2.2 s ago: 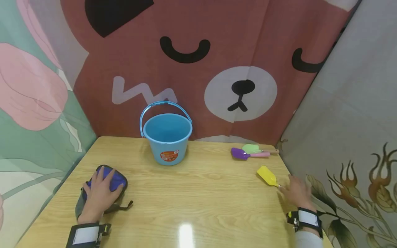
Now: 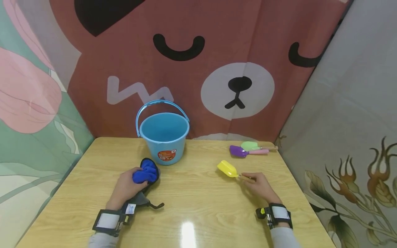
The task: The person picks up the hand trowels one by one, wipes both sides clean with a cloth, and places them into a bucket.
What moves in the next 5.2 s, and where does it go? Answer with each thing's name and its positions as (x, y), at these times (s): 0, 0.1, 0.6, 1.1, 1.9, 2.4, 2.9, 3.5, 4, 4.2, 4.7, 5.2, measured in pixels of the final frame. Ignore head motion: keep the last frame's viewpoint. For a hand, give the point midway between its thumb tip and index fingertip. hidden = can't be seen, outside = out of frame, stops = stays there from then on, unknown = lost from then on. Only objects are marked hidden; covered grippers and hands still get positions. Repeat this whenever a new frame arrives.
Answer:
blue and grey cloth: (144, 180) (148, 179) (164, 174) (176, 172) (183, 172) (186, 171) (181, 171) (174, 167) (166, 163) (170, 162) (179, 167) (183, 169)
yellow trowel with wooden handle: (233, 173) (228, 173) (207, 178) (197, 171) (202, 167) (203, 166) (201, 166) (203, 165) (204, 163) (202, 165) (198, 166) (201, 165)
left hand: (146, 177) (150, 175) (169, 167) (181, 166) (192, 167) (192, 167) (187, 166) (179, 163) (171, 159) (175, 158) (185, 160) (191, 164)
right hand: (244, 178) (239, 178) (217, 179) (205, 171) (208, 165) (209, 166) (208, 166) (213, 164) (216, 164) (214, 165) (206, 164) (207, 164)

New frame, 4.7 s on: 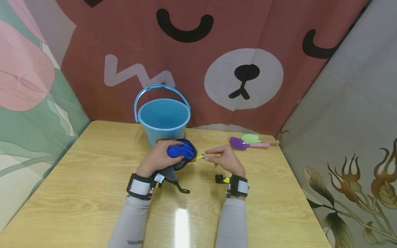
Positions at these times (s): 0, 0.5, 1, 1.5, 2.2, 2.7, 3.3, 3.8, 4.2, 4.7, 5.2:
blue and grey cloth: (179, 157) (183, 159) (185, 160) (187, 161) (186, 161) (181, 159) (175, 156) (176, 154) (181, 156) (185, 159) (185, 159)
left hand: (185, 150) (191, 154) (193, 157) (195, 158) (192, 159) (188, 156) (180, 153) (180, 151) (188, 150) (191, 155) (190, 156)

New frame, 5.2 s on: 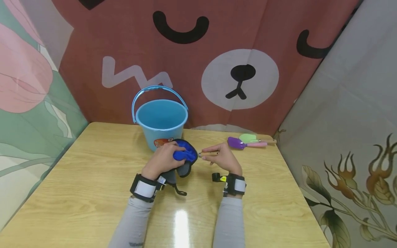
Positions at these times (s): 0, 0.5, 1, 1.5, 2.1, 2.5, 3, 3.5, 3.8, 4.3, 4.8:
blue and grey cloth: (182, 159) (178, 157) (175, 156) (171, 154) (180, 156) (183, 158) (184, 159) (183, 159) (182, 159) (180, 157) (175, 155)
left hand: (187, 156) (183, 154) (179, 152) (176, 149) (187, 149) (190, 152) (190, 157) (189, 157) (188, 157) (186, 155) (182, 152)
right hand: (203, 155) (207, 155) (210, 154) (212, 153) (206, 154) (204, 154) (205, 155) (208, 155) (210, 155) (213, 155) (217, 154)

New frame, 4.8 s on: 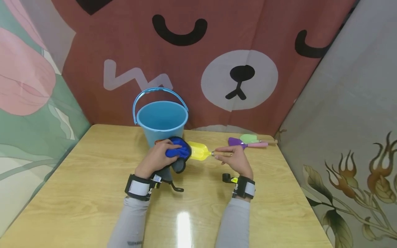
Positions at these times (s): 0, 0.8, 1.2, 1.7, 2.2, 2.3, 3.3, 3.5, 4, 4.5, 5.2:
blue and grey cloth: (176, 156) (182, 155) (187, 157) (187, 159) (186, 159) (185, 159) (177, 152) (180, 150) (186, 157) stops
yellow trowel with wooden handle: (205, 153) (202, 155) (204, 154) (204, 155) (203, 155) (202, 154) (212, 146) (214, 140) (200, 136) (186, 140) (188, 142)
left hand: (182, 153) (187, 152) (192, 154) (193, 157) (191, 157) (191, 157) (184, 146) (184, 142) (185, 141) (178, 139) (180, 142)
right hand: (216, 154) (212, 155) (207, 154) (208, 155) (210, 155) (211, 156) (225, 150) (228, 146) (216, 142) (199, 146) (201, 150)

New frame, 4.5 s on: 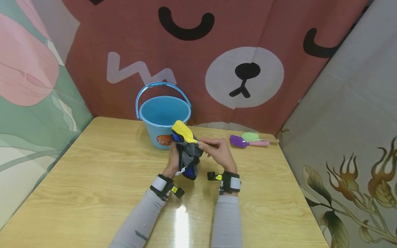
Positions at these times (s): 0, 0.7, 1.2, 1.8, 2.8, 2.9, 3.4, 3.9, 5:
blue and grey cloth: (188, 154) (188, 152) (185, 149) (172, 143) (186, 149) (188, 150) (192, 154) (190, 153) (176, 143)
yellow trowel with wooden handle: (189, 136) (191, 139) (192, 141) (192, 147) (196, 137) (196, 136) (195, 136) (196, 137) (200, 148)
left hand: (181, 136) (183, 139) (180, 135) (163, 130) (181, 132) (184, 132) (191, 140) (188, 140) (171, 127)
right hand: (202, 144) (203, 147) (205, 149) (207, 153) (209, 143) (209, 143) (209, 147) (209, 148) (213, 154)

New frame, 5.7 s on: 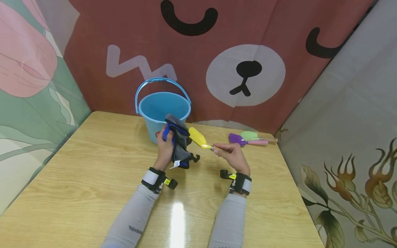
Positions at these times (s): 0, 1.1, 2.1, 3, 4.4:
blue and grey cloth: (179, 142) (194, 153) (192, 152) (184, 146) (185, 147)
left hand: (175, 125) (192, 136) (190, 137) (181, 129) (183, 132)

